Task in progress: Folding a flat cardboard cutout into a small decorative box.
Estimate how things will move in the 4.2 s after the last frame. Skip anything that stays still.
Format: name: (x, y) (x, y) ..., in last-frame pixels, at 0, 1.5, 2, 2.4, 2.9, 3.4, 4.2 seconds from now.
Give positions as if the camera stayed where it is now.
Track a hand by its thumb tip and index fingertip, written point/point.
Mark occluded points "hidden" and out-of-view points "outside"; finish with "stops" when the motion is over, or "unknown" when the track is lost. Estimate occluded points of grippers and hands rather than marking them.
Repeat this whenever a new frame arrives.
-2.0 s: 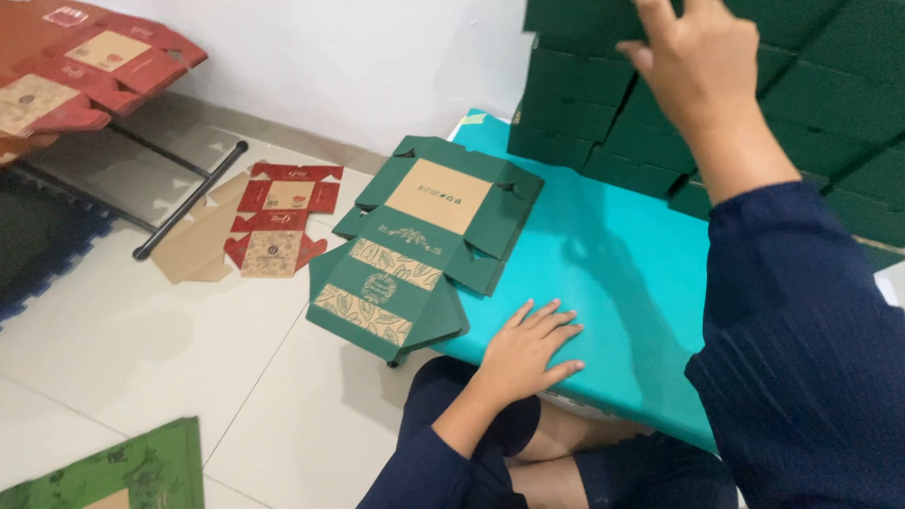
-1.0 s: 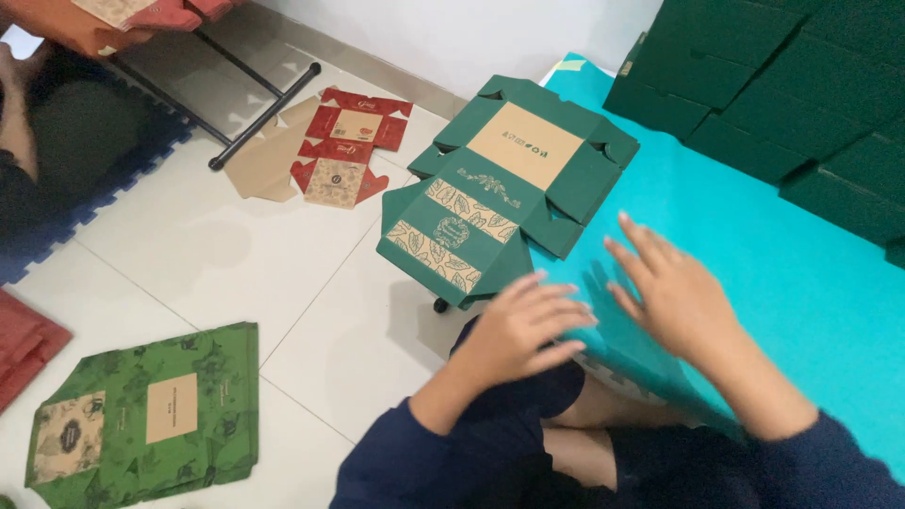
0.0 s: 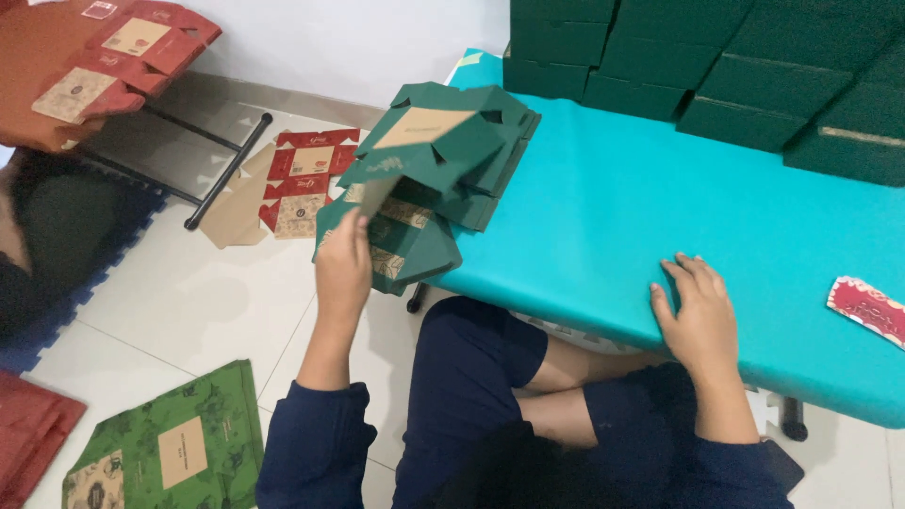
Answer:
green and tan cardboard box cutout: (417, 153) (685, 244) (682, 245) stops
left hand: (362, 224)/(362, 210) (611, 342)/(630, 327) (595, 324)/(610, 321) (632, 373)/(655, 308) (635, 363)/(656, 307) stops
right hand: (654, 288)/(666, 262) (766, 313)/(766, 293) (698, 370)/(691, 350) (688, 316)/(687, 290) (654, 333)/(667, 310) (656, 333)/(667, 310) (671, 337)/(668, 310)

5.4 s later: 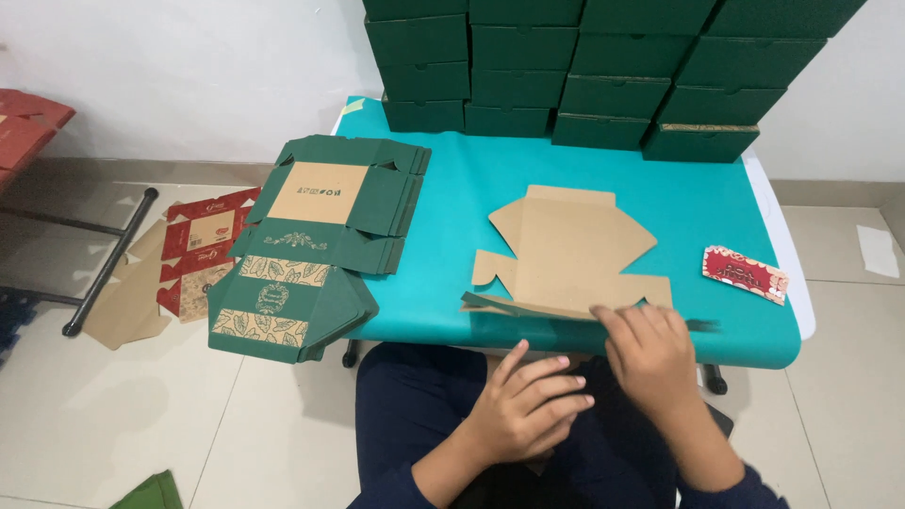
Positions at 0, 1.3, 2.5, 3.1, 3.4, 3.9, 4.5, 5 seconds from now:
left hand: (572, 408)/(589, 400) (518, 295)/(477, 250) (473, 302)/(466, 263) (501, 299)/(491, 297) (497, 289)/(474, 266) (564, 372)/(556, 311) (561, 375)/(557, 312) (561, 383)/(557, 309)
right hand: (611, 326)/(595, 308) (570, 345)/(570, 310) (659, 322)/(661, 311) (681, 287)/(682, 275) (602, 314)/(603, 289) (567, 326)/(563, 306) (635, 333)/(629, 318) (654, 234)/(647, 230)

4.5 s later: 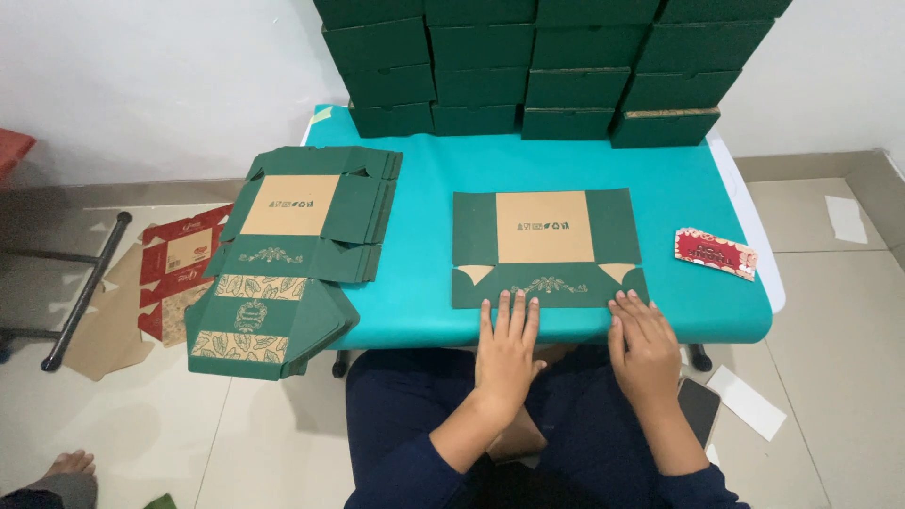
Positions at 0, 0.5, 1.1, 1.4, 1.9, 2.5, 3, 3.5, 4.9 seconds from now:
green and tan cardboard box cutout: (546, 247) (549, 243) (583, 230) (561, 255) (554, 263) (556, 263) (555, 260) (554, 261) (557, 253)
left hand: (545, 366)/(536, 304) (546, 373)/(536, 300) (430, 292)/(414, 269) (450, 322)/(475, 296) (420, 295)/(413, 275) (436, 332)/(441, 299) (450, 337)/(453, 297) (462, 340)/(465, 297) (487, 347)/(461, 301)
right hand: (613, 318)/(606, 304) (625, 219)/(619, 215) (568, 305)/(544, 282) (498, 346)/(500, 307) (505, 351)/(509, 313) (457, 328)/(451, 308) (504, 296)/(501, 269) (490, 317)/(477, 299) (554, 323)/(567, 292)

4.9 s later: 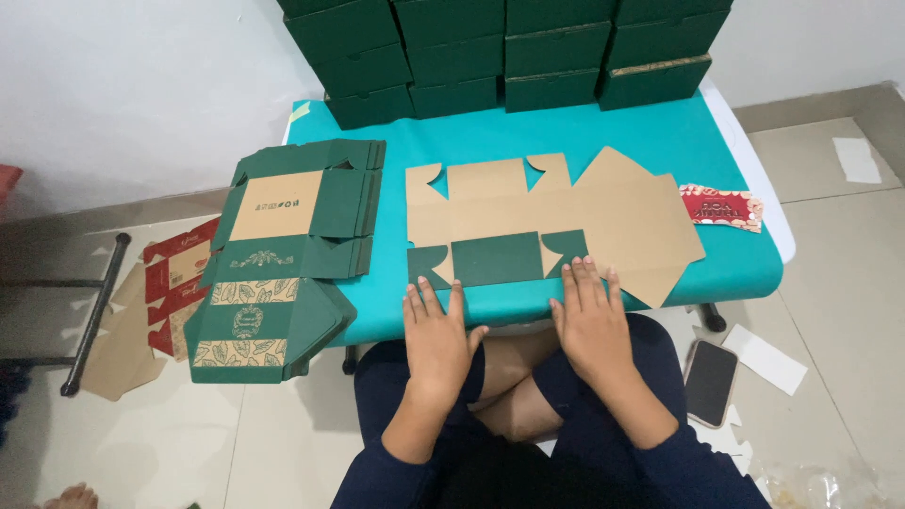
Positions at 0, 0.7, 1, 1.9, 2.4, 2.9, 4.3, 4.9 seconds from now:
green and tan cardboard box cutout: (549, 226) (543, 227) (525, 236) (520, 236) (520, 237) (561, 243) (525, 258) (529, 252)
left hand: (486, 329)/(455, 286) (544, 341)/(532, 282) (530, 342)/(505, 289) (574, 353)/(566, 283) (574, 353)/(565, 295) (518, 361)/(517, 308) (374, 301)/(356, 259) (402, 300)/(399, 300)
right hand: (552, 298)/(563, 265) (642, 305)/(639, 283) (602, 282)/(602, 258) (617, 291)/(614, 268) (663, 272)/(649, 263) (541, 364)/(530, 335) (484, 331)/(473, 321) (450, 286)/(454, 274)

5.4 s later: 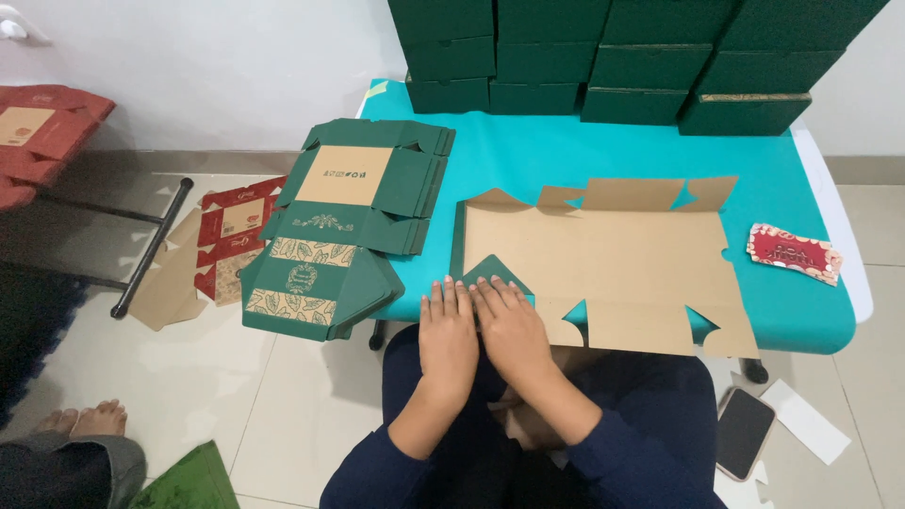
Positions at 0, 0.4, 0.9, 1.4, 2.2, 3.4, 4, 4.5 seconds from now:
left hand: (470, 307)/(461, 286) (496, 311)/(460, 287) (532, 370)/(513, 296) (541, 360)/(530, 290) (537, 345)/(537, 292) (543, 345)/(535, 295) stops
right hand: (483, 312)/(473, 290) (515, 344)/(511, 306) (530, 354)/(515, 308) (570, 284)/(573, 258) (557, 345)/(557, 298) (683, 359)/(704, 302) (717, 297)/(755, 268) (748, 317)/(736, 311)

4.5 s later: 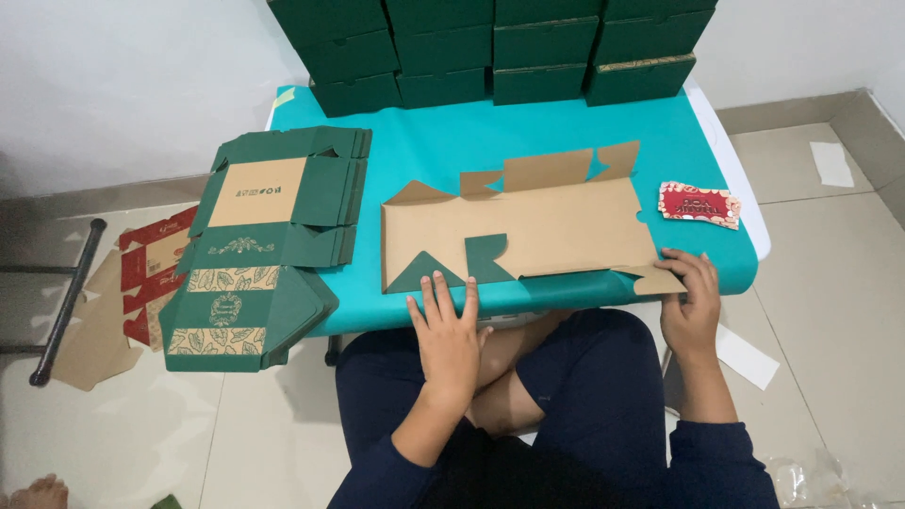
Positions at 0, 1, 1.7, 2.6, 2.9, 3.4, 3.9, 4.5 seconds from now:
green and tan cardboard box cutout: (516, 226) (516, 225) (504, 175) (506, 173) (504, 174) (502, 173) (505, 170) (508, 161)
left hand: (489, 331)/(469, 283) (584, 215)/(555, 173) (552, 201)/(555, 191) (558, 208)/(558, 196) (557, 209)/(557, 198) (564, 211)/(559, 189) (479, 210)/(456, 182) (507, 205)/(508, 194)
right hand: (667, 271)/(655, 266) (640, 280)/(634, 264) (583, 201)/(581, 185) (591, 195)/(592, 190) (577, 202)/(577, 191) (575, 209)/(577, 188) stops

